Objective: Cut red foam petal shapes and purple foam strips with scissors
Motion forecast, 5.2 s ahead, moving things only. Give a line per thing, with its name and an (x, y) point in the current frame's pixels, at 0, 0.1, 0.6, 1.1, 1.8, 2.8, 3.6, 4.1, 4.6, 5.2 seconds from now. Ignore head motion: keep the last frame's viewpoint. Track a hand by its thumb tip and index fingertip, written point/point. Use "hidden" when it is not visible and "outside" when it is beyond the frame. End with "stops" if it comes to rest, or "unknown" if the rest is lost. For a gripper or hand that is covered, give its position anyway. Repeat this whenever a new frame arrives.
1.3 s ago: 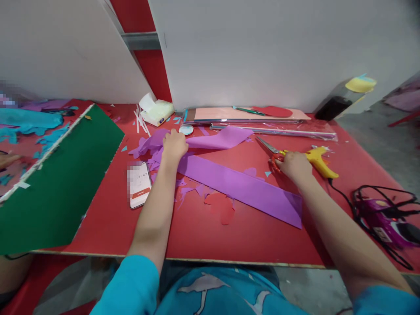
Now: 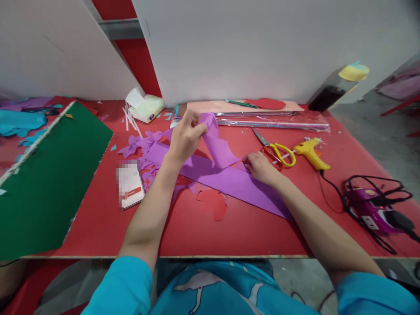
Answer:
long purple foam strip with a cut end: (205, 123) (207, 129) (201, 138) (206, 120) (198, 151) (187, 148) (181, 144) (182, 144) (183, 143) (180, 128)
purple foam petal cutout: (241, 167) (242, 167) (240, 163) (198, 226) (193, 221) stops
left hand: (199, 127)/(205, 134) (199, 130)/(203, 137) (188, 137)/(199, 137) (195, 141)/(209, 145) (187, 146)/(195, 147) (186, 147)/(187, 146) (174, 135)/(164, 126) (170, 132)/(166, 124) (177, 131)/(173, 131) (175, 124)/(173, 118)
right hand: (246, 164)/(243, 164) (245, 164)/(243, 167) (245, 163)/(246, 163) (203, 211)/(204, 217) (230, 168)/(243, 141) (238, 186)/(227, 183) (222, 206)/(218, 206) (226, 203)/(220, 205) stops

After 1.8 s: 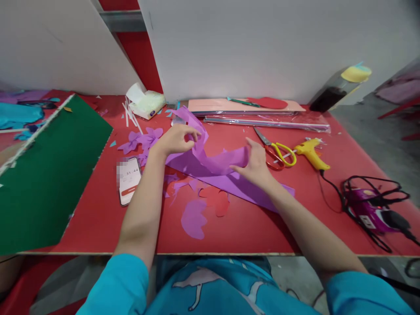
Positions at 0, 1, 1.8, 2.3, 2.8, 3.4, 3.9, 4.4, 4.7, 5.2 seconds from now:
long purple foam strip with a cut end: (200, 148) (188, 146) (182, 141) (183, 141) (184, 140) (181, 125) (188, 145) (190, 143) (190, 138) (192, 142)
red foam petal template: (215, 199) (215, 199) (219, 198) (219, 194) (219, 194) (218, 195) (227, 180) (224, 170) stops
left hand: (189, 142)/(197, 144) (187, 144)/(188, 143) (175, 132)/(165, 123) (171, 129)/(167, 121) (179, 128)/(175, 128) (176, 121)/(175, 114) (181, 138)/(180, 129) (185, 136)/(185, 126) (195, 146)/(199, 142) (210, 169)/(210, 159)
right hand: (231, 166)/(245, 139) (239, 184)/(228, 181) (223, 204)/(219, 203) (227, 201)/(221, 202) (226, 201)/(222, 203) (226, 201)/(222, 203) (240, 181)/(233, 182) (235, 177)/(227, 177) (234, 178)/(226, 178) (233, 180)/(225, 179)

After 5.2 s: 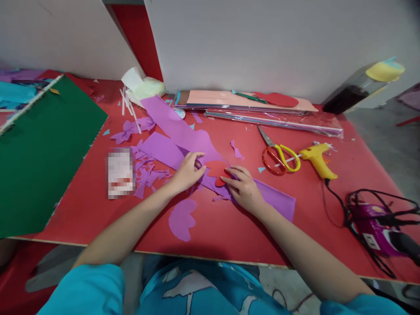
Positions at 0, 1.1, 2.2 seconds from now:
long purple foam strip with a cut end: (187, 137) (191, 143) (191, 151)
red foam petal template: (219, 172) (219, 174) (220, 196)
left hand: (205, 168)/(205, 157) (209, 168)/(213, 164) (212, 183)/(218, 177)
right hand: (228, 182)/(220, 180) (235, 181)/(227, 170) (227, 188)/(220, 178)

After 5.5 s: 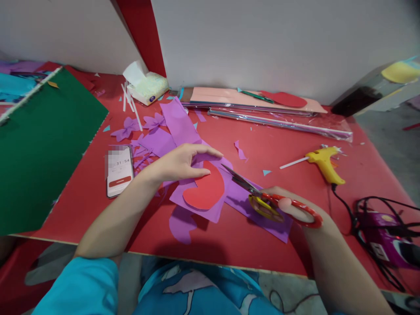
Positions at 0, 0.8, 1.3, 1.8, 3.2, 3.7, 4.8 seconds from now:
red foam petal template: (205, 188) (204, 190) (203, 189) (202, 190) (206, 194) (209, 198) (210, 200)
left hand: (206, 172)/(222, 158) (206, 174)/(222, 159) (206, 173)/(221, 159) (205, 173)/(220, 159) (208, 177)/(225, 161) (212, 181)/(230, 165) (213, 182)/(231, 167)
right hand: (270, 205)/(271, 213) (276, 203)/(273, 214) (271, 202)/(270, 213) (272, 203)/(272, 212) (258, 210)/(253, 212) (264, 209)/(255, 213) (266, 207)/(259, 213)

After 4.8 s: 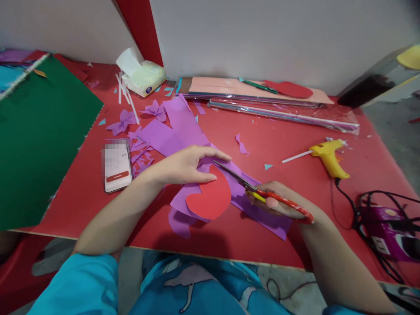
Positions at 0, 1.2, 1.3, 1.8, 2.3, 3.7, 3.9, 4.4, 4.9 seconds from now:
long purple foam strip with a cut end: (195, 140) (197, 140) (197, 140) (199, 143) (201, 145) (202, 146) (203, 146) (205, 148) (207, 150)
red foam petal template: (210, 195) (207, 197) (207, 198) (210, 202) (213, 205) (211, 209) (211, 211) (213, 214) (216, 219)
left hand: (213, 177)/(232, 161) (213, 180)/(231, 163) (213, 180)/(233, 165) (216, 184)/(236, 167) (218, 188)/(238, 171) (219, 192)/(241, 172) (220, 193)/(240, 173) (223, 193)/(242, 175) (227, 198)/(244, 178)
right hand: (267, 202)/(259, 208) (275, 211)/(258, 205) (277, 211)/(258, 205) (274, 211)/(254, 205) (271, 212)/(251, 205) (254, 210)/(260, 205) (270, 214)/(257, 206) (274, 216)/(255, 207) (265, 218)/(258, 207)

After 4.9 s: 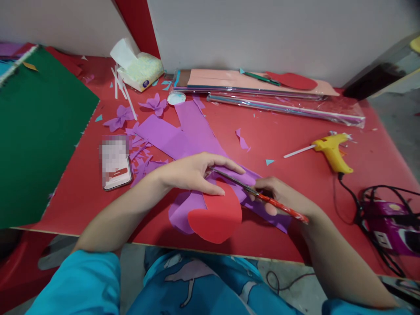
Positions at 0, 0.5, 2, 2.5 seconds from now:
scissors with red and yellow handles: (259, 194) (259, 194) (276, 164) (281, 160)
red foam petal template: (217, 216) (216, 217) (239, 189) (245, 182)
left hand: (228, 195)/(246, 174) (226, 196)/(246, 176) (236, 176)/(245, 153) (223, 147)/(215, 121)
right hand: (266, 215)/(259, 203) (258, 215)/(266, 202) (244, 179)/(259, 177) (250, 174)/(264, 173)

